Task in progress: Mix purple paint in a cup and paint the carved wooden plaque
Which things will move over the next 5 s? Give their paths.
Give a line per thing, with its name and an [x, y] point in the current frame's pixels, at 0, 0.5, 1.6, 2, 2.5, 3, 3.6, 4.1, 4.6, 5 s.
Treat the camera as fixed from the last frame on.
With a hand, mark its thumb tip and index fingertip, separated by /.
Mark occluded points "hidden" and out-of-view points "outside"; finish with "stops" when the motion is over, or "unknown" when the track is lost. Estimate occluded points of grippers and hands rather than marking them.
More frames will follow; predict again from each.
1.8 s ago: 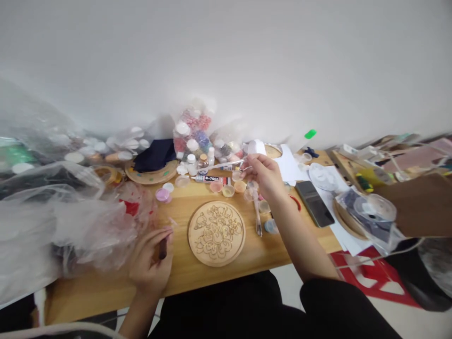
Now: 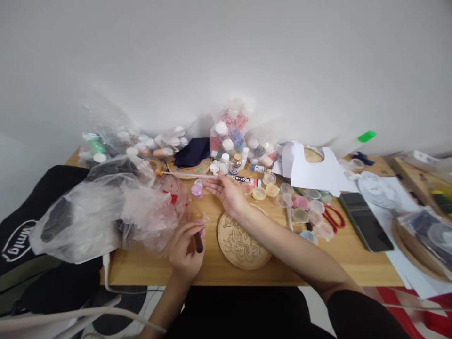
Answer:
clear plastic pipette: [196, 176] [193, 172] [238, 173] [235, 175] [232, 175] [232, 175] [246, 164] [230, 164] [229, 166] [240, 171]
right hand: [214, 170]/[215, 179] [214, 168]/[214, 173] [248, 171]/[243, 173] [242, 171]/[239, 175] [235, 167]/[237, 171] [235, 167]/[237, 172] [255, 160]/[256, 162] [233, 159]/[234, 163] [234, 159]/[235, 164] [247, 170]/[247, 173]

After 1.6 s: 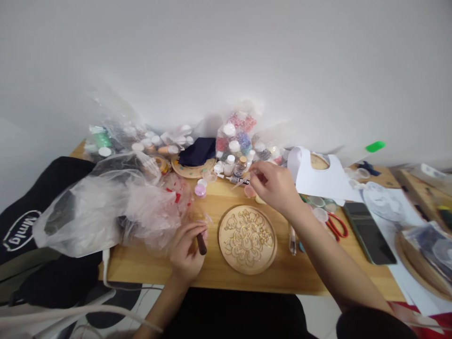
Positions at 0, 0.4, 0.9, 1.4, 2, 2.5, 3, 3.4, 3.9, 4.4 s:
clear plastic pipette: [244, 176] [241, 178] [237, 178] [238, 177] [253, 168] [237, 167] [236, 168] [246, 174] [245, 175] [239, 177]
right hand: [254, 174]/[248, 176] [249, 174]/[245, 178] [241, 169]/[242, 174] [241, 170]/[242, 175] [263, 164]/[263, 167] [240, 162]/[240, 165] [241, 162]/[241, 167] [254, 174]/[253, 176] [252, 175]/[253, 181] [243, 172]/[245, 179]

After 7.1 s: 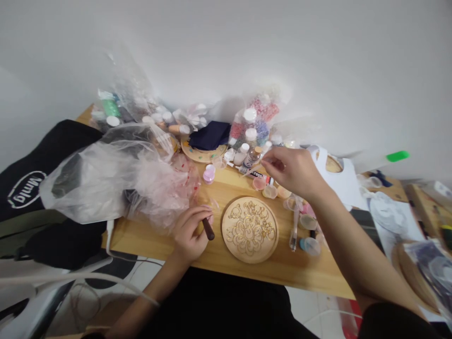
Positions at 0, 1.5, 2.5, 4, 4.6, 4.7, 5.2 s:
clear plastic pipette: [258, 161] [255, 155] [252, 153] [254, 163] [250, 164] [250, 163] [249, 155]
right hand: [265, 162]/[267, 169] [263, 154]/[260, 156] [258, 149]/[256, 152] [260, 159]/[261, 167] [256, 161]/[256, 165] [257, 161]/[257, 164] [254, 152]/[251, 153]

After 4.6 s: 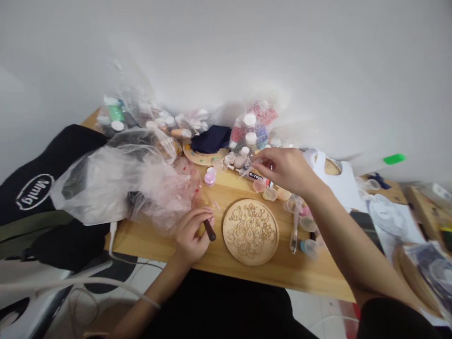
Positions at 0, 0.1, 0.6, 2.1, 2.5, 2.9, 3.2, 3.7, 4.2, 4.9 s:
right hand: [256, 164]/[256, 168] [257, 164]/[256, 167] [254, 155]/[251, 156] [258, 171]/[257, 177] [254, 167]/[256, 177] [250, 167]/[252, 176] [249, 171]/[250, 175] [258, 159]/[252, 161] [256, 160]/[254, 167] [265, 166]/[263, 168]

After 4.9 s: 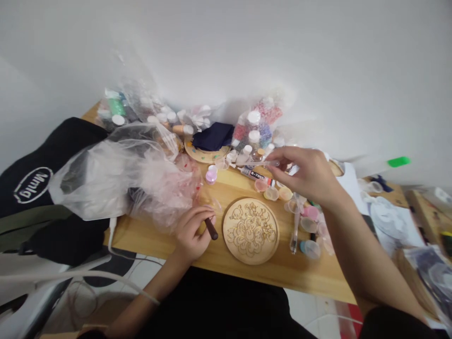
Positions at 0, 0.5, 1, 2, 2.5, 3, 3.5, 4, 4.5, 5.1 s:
clear plastic pipette: [260, 164] [259, 167] [252, 173] [252, 171] [255, 167] [256, 162] [251, 158] [255, 163] [255, 169] [249, 170]
right hand: [268, 165]/[267, 168] [267, 170]/[263, 176] [262, 168]/[261, 177] [260, 171]/[258, 175] [262, 168]/[258, 172] [263, 163]/[259, 166] [256, 157]/[255, 162] [261, 163]/[260, 168] [261, 173]/[261, 177] [259, 170]/[259, 176]

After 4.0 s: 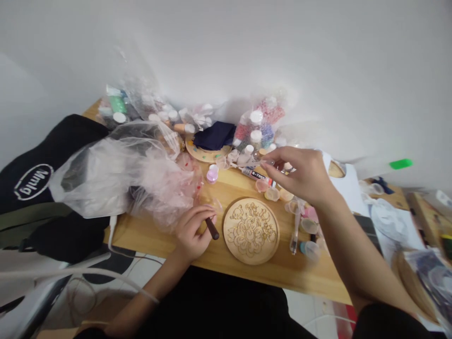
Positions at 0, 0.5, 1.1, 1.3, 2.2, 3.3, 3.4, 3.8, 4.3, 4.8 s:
clear plastic pipette: [256, 163] [257, 169] [251, 170] [249, 170] [247, 169] [248, 158] [248, 158] [249, 159] [256, 164] [355, 214]
brown-handled palette knife: [212, 228] [211, 228] [211, 228] [211, 229] [212, 229] [212, 229] [212, 229] [213, 227] [210, 224] [196, 214]
left hand: [212, 217]/[216, 216] [212, 216]/[216, 215] [212, 216]/[215, 215] [212, 216]/[215, 215] [212, 216]/[215, 215] [212, 216]/[216, 215] [212, 216]/[216, 215] [213, 216]/[217, 215] [212, 215]/[215, 216] [207, 213]/[208, 209]
right hand: [263, 163]/[262, 168] [263, 173]/[262, 177] [260, 170]/[260, 176] [258, 167]/[260, 175] [252, 168]/[254, 172] [254, 158]/[251, 163] [254, 158]/[251, 164] [254, 160]/[252, 162] [263, 165]/[258, 166] [380, 238]/[368, 228]

